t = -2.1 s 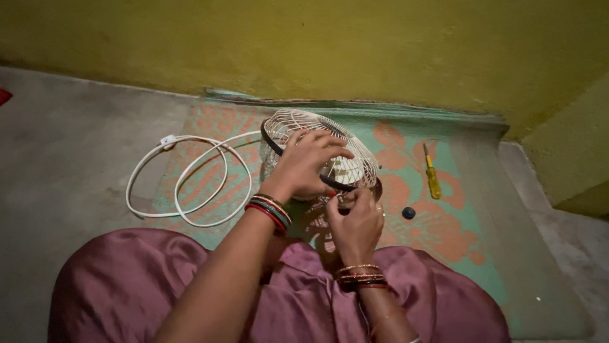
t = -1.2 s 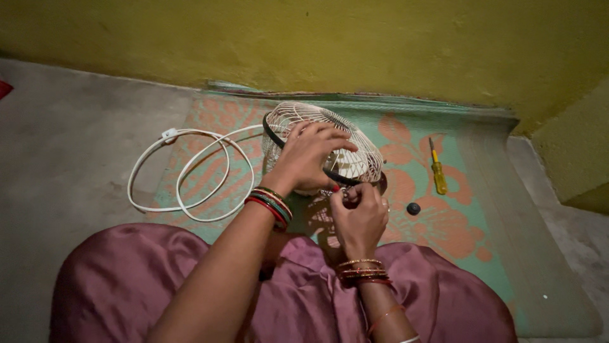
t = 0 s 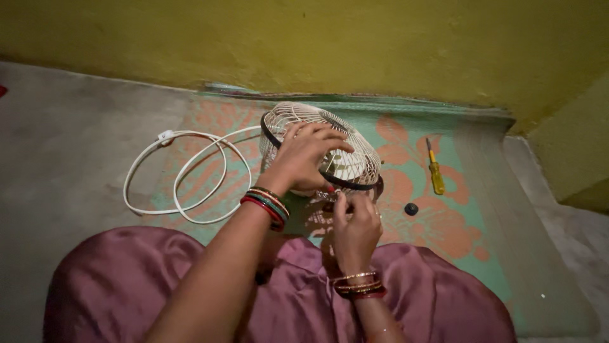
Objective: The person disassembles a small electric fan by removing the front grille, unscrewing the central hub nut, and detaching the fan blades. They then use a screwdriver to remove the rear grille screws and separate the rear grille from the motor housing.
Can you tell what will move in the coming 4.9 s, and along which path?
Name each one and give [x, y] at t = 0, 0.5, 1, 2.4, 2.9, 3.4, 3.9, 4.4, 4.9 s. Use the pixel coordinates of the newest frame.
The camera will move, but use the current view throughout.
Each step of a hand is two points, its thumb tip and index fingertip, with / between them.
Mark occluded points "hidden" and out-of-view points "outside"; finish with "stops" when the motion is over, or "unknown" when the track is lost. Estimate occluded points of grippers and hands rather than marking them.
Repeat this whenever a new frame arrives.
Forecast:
small white wire-cage electric fan: [320, 151] [318, 150] [317, 149] [316, 148] [313, 153] [302, 164] [300, 168] [305, 163] [300, 169]
curved maroon metal bracket: [378, 190] [378, 190] [378, 190] [386, 184] [380, 190] [361, 212] [350, 224] [344, 228] [335, 236]
small metal washer: [339, 192] [364, 197] hidden hidden hidden [423, 212] stops
left hand: [330, 195]/[349, 152] [327, 193]/[346, 152] [328, 191]/[344, 145] [330, 190]/[342, 144] [323, 198]/[327, 159] [313, 214]/[316, 184] [304, 177]/[297, 154] [315, 147]/[305, 135] [287, 161]/[287, 156]
right hand: [341, 195]/[348, 206] [369, 196]/[363, 206] [343, 233]/[348, 226] [423, 205]/[426, 207] [396, 203]/[401, 202] [384, 179]/[383, 180] [364, 203]/[367, 197] [352, 213]/[360, 217] [369, 193]/[363, 200]

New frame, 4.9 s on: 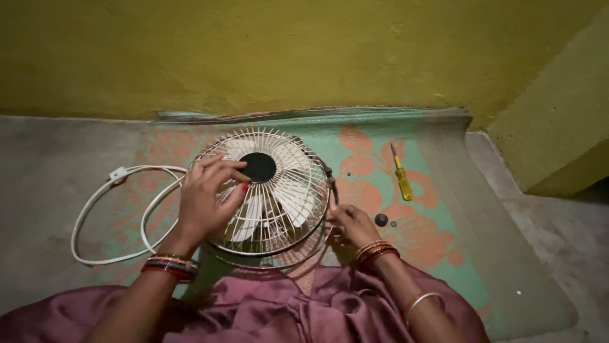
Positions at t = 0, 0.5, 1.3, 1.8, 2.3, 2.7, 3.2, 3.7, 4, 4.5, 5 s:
small white wire-cage electric fan: [260, 192] [250, 196] [245, 212] [235, 220] stops
curved maroon metal bracket: [305, 256] [294, 264] [310, 270] [305, 267] [301, 271] stops
black round knob: [330, 180] [311, 156] [326, 191] [316, 207] [321, 219] [320, 220] [318, 222] [315, 223] [319, 221] stops
left hand: [241, 187]/[241, 181] [241, 175]/[238, 163] [285, 225]/[272, 186] [259, 209]/[238, 177] [288, 206]/[274, 173] [284, 209]/[273, 175] [279, 209]/[270, 175] stops
right hand: [336, 208]/[332, 215] [312, 235]/[315, 245] [329, 202]/[322, 202] [314, 208]/[308, 206] [322, 195]/[331, 226] [320, 206]/[326, 223] [317, 213]/[328, 227] [315, 223]/[323, 229] [314, 229]/[320, 219] [315, 229]/[319, 225] [318, 227]/[316, 216]

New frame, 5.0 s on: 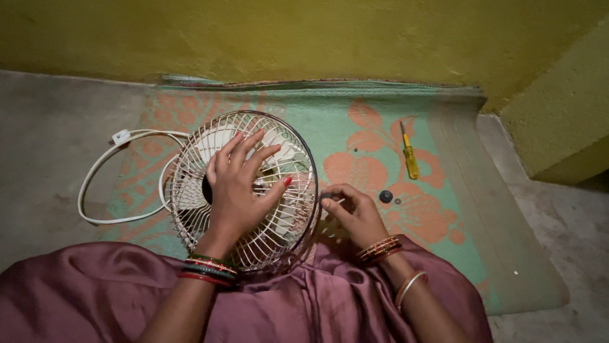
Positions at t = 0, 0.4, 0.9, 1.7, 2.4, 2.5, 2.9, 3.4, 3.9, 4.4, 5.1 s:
right hand: [324, 205]/[322, 194] [330, 199]/[329, 189] [326, 208]/[328, 194] [333, 197]/[333, 199] [332, 207]/[332, 195] [331, 207]/[331, 194] [333, 198]/[334, 199] [335, 198]/[334, 202] [334, 197]/[335, 202] [338, 194]/[337, 195] [333, 200]/[333, 202]

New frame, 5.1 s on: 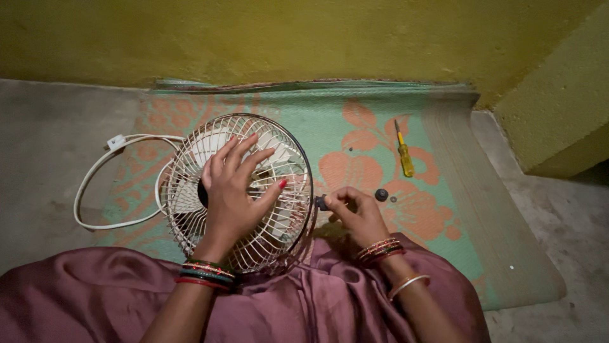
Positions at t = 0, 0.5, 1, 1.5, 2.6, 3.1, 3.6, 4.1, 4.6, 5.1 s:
right hand: [329, 200]/[330, 203] [330, 198]/[331, 198] [332, 199]/[332, 192] [329, 204]/[330, 192] [328, 205]/[331, 190] [319, 216]/[323, 193] [324, 213]/[326, 197] [323, 207]/[324, 198] [325, 205]/[323, 202] [331, 211]/[332, 193]

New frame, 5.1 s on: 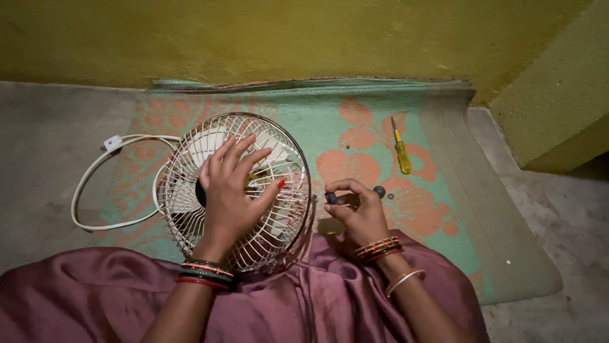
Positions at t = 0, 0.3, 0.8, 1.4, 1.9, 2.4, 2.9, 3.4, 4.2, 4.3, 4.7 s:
curved maroon metal bracket: [302, 247] [302, 247] [302, 247] [302, 247] [302, 247] [305, 240] [313, 257] hidden hidden hidden hidden
black round knob: [330, 198] [335, 191] [398, 177] [398, 194] [398, 208] stops
small metal washer: hidden hidden hidden hidden hidden hidden hidden hidden [321, 191] [329, 186] [392, 175]
right hand: [328, 208]/[329, 190] [330, 203]/[334, 185] [386, 184]/[396, 173] [394, 207]/[402, 201] [331, 206]/[331, 200] [313, 213]/[311, 198] [318, 223]/[317, 216] [322, 210]/[329, 197] [321, 196]/[321, 184] [330, 192]/[330, 180] [393, 178]/[396, 172]

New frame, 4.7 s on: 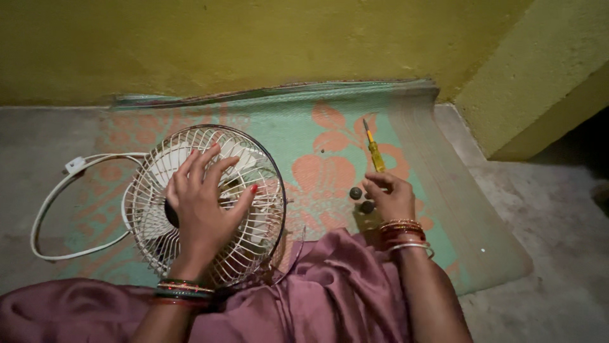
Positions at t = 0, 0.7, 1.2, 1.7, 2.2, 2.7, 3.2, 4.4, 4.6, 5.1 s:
small white wire-cage electric fan: [207, 206] [205, 205] [209, 206] [215, 206] [214, 195] [217, 183] [208, 165] [214, 168] stops
curved maroon metal bracket: hidden hidden hidden hidden hidden hidden hidden [377, 301] [421, 312] [423, 148]
small metal washer: [364, 178] [355, 194] [348, 206] stops
left hand: [253, 190]/[234, 161] [254, 189]/[235, 160] [259, 184]/[242, 155] [267, 180]/[263, 157] [237, 276]/[246, 205] [239, 254]/[249, 168] [242, 196]/[217, 125] [248, 193]/[226, 125] stops
right hand: [366, 181]/[368, 174] [347, 202]/[351, 199] [297, 219]/[297, 193] [292, 240]/[294, 196] [291, 228]/[299, 188] [304, 243]/[296, 239] [295, 278]/[293, 278] [446, 243]/[433, 241] [538, 241]/[517, 231] [488, 182]/[486, 176]

